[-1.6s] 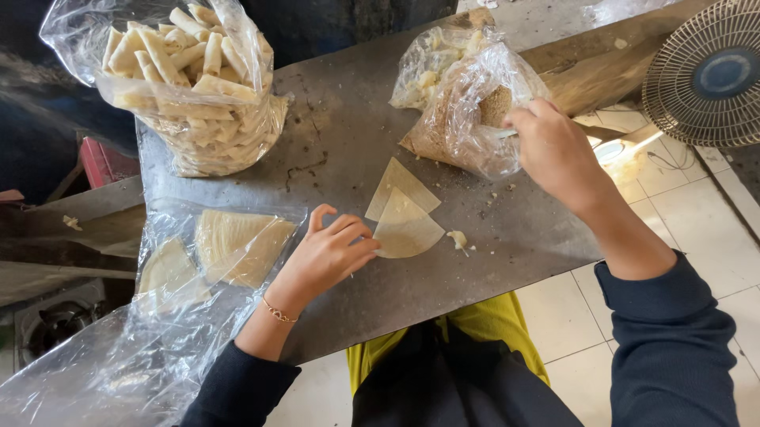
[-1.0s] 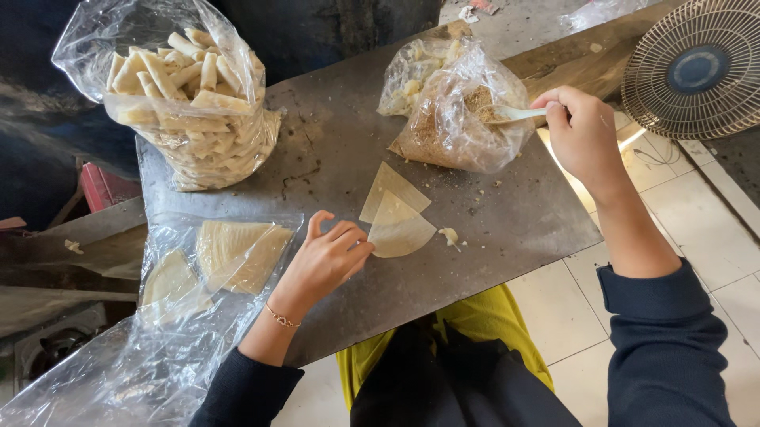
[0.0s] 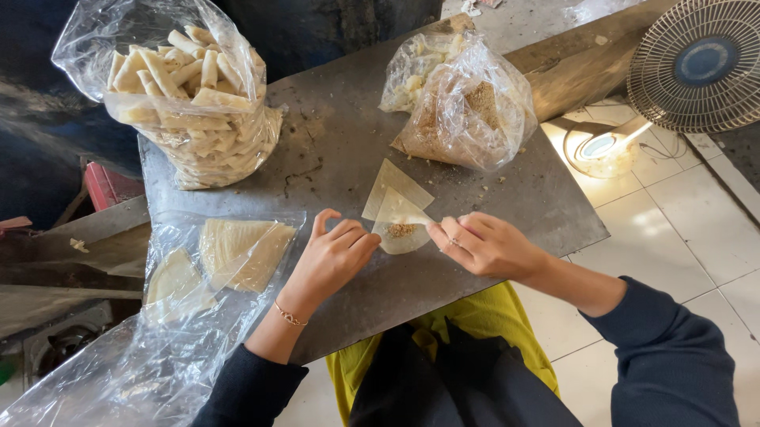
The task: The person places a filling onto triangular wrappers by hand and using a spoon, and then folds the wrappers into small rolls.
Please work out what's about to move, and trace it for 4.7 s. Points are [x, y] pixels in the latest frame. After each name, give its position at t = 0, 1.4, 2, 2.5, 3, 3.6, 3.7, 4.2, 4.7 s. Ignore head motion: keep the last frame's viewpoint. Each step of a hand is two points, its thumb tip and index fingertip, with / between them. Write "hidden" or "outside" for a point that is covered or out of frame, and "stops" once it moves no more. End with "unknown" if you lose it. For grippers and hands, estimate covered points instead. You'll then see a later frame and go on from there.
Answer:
white plastic spoon: [420, 221] [450, 210] [440, 204] [498, 125] [507, 126] stops
left hand: [372, 248]/[375, 240] [375, 251]/[383, 238] [380, 257]/[399, 233] [386, 260]/[399, 237] [388, 259]/[399, 241] [388, 259]/[400, 237] [388, 259]/[400, 235] [399, 257]/[405, 234] [404, 253]/[399, 228]
right hand: [453, 236]/[435, 225] [477, 207]/[466, 201] [466, 202]/[458, 198] [505, 138]/[508, 122] [436, 239]/[437, 224] [420, 246]/[406, 230] [422, 248]/[407, 231] [431, 247]/[421, 233] [417, 227]/[411, 218]

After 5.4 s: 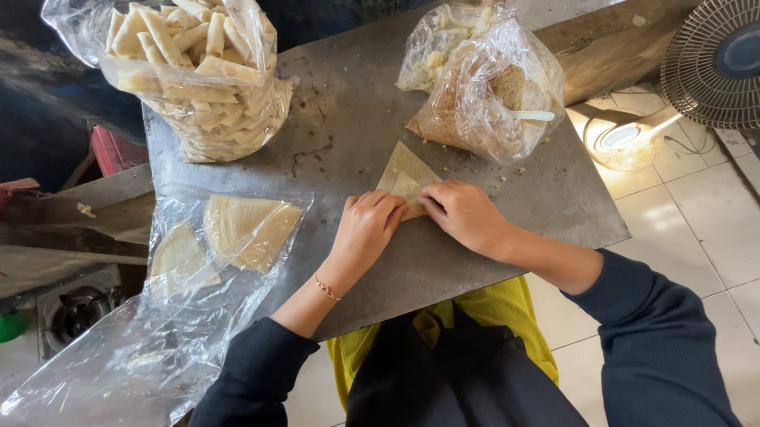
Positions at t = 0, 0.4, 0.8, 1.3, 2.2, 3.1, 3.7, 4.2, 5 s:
left hand: [403, 209]/[401, 205] [403, 206]/[400, 197] [404, 211]/[406, 205] [406, 224]/[407, 210] [406, 216]/[407, 206] [393, 215]/[400, 198] [395, 210]/[399, 197] [388, 213]/[399, 186] [386, 212]/[395, 186]
right hand: [424, 202]/[425, 197] [423, 203]/[429, 199] [422, 202]/[431, 196] [431, 201]/[431, 191] [420, 209]/[415, 201] [421, 208]/[416, 203] [419, 206]/[415, 197] [412, 205]/[412, 193] [416, 199]/[408, 190]

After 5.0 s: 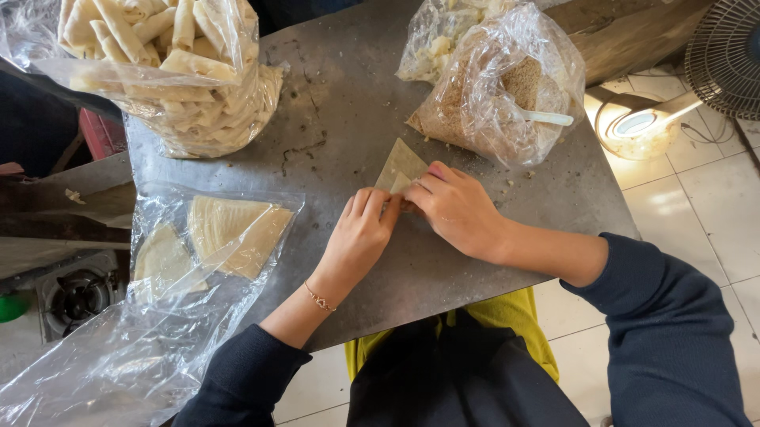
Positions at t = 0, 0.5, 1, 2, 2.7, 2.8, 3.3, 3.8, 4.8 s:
white plastic spoon: [545, 117] [545, 117] [545, 117] [545, 117] [545, 117] [545, 117] [545, 117] [535, 117] [538, 98]
triangular pastry wrapper: [401, 198] [401, 196] [400, 194] [395, 187] [396, 191] [401, 192] [406, 199] [320, 154] hidden
left hand: [383, 220]/[393, 193] [381, 219]/[394, 190] [381, 215]/[394, 191] [383, 208]/[384, 174] [384, 207]/[386, 176] [384, 210]/[388, 188] [385, 209]/[387, 198] [299, 167]/[289, 177] [134, 15]/[123, 10]
right hand: [416, 207]/[408, 198] [410, 209]/[410, 197] [408, 196]/[405, 184] [405, 195]/[399, 181] [409, 180]/[393, 159] [417, 171]/[398, 147] [463, 127]/[445, 117] [536, 131]/[539, 110] [563, 104]/[554, 93]

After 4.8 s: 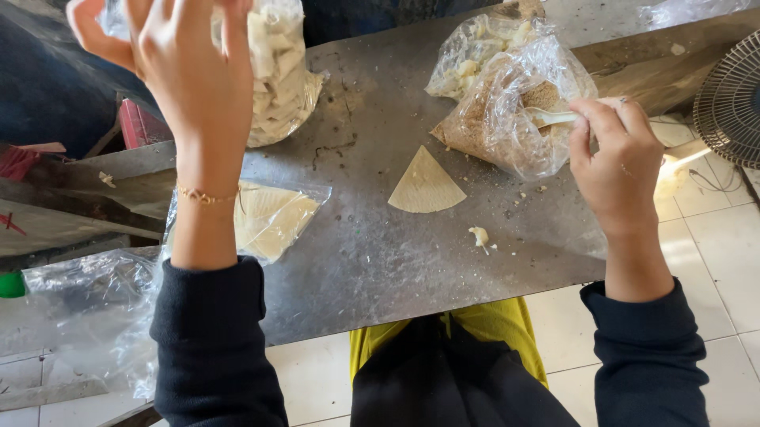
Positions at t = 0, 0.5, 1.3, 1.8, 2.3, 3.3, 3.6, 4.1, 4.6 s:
white plastic spoon: [560, 117] [555, 116] [558, 127] [580, 118] [600, 109] [462, 185] [446, 198] [575, 136] [584, 98]
right hand: [584, 123]/[576, 112] [580, 124]/[570, 113] [586, 120]/[569, 120] [627, 113]/[612, 110] [653, 109]/[637, 105] [499, 195]/[491, 185] [483, 230]/[473, 211] [600, 158]/[595, 147] [601, 113]/[601, 104]

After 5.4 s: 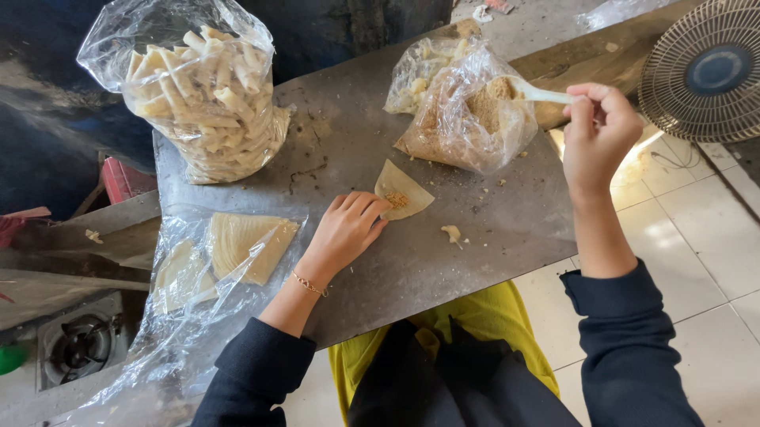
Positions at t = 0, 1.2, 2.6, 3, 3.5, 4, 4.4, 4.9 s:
white plastic spoon: [544, 95] [437, 177] [500, 120] stops
right hand: [580, 97]/[568, 92] [471, 174]/[462, 168] [423, 209]/[410, 191] [412, 204]/[403, 198] [428, 217]/[406, 206] [421, 214]/[416, 209] [424, 209]/[413, 204] [418, 208]/[414, 202]

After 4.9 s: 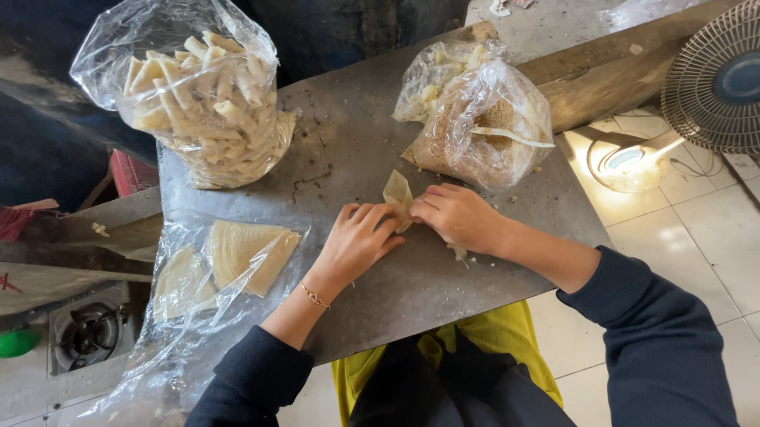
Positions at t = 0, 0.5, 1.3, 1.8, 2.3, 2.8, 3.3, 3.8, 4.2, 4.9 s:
left hand: [398, 240]/[393, 225] [401, 224]/[396, 221] [398, 208]/[394, 200] [399, 223]/[395, 215] [393, 217]/[399, 207] [400, 221]/[395, 213] [389, 216]/[393, 210] [387, 216]/[389, 205] [396, 211]/[393, 205] [388, 219]/[388, 205]
right hand: [422, 222]/[418, 216] [419, 212]/[417, 207] [413, 204]/[418, 199] [412, 203]/[418, 198] [416, 213]/[411, 205] [411, 210]/[410, 206] [415, 202]/[413, 201] [412, 209]/[406, 204] stops

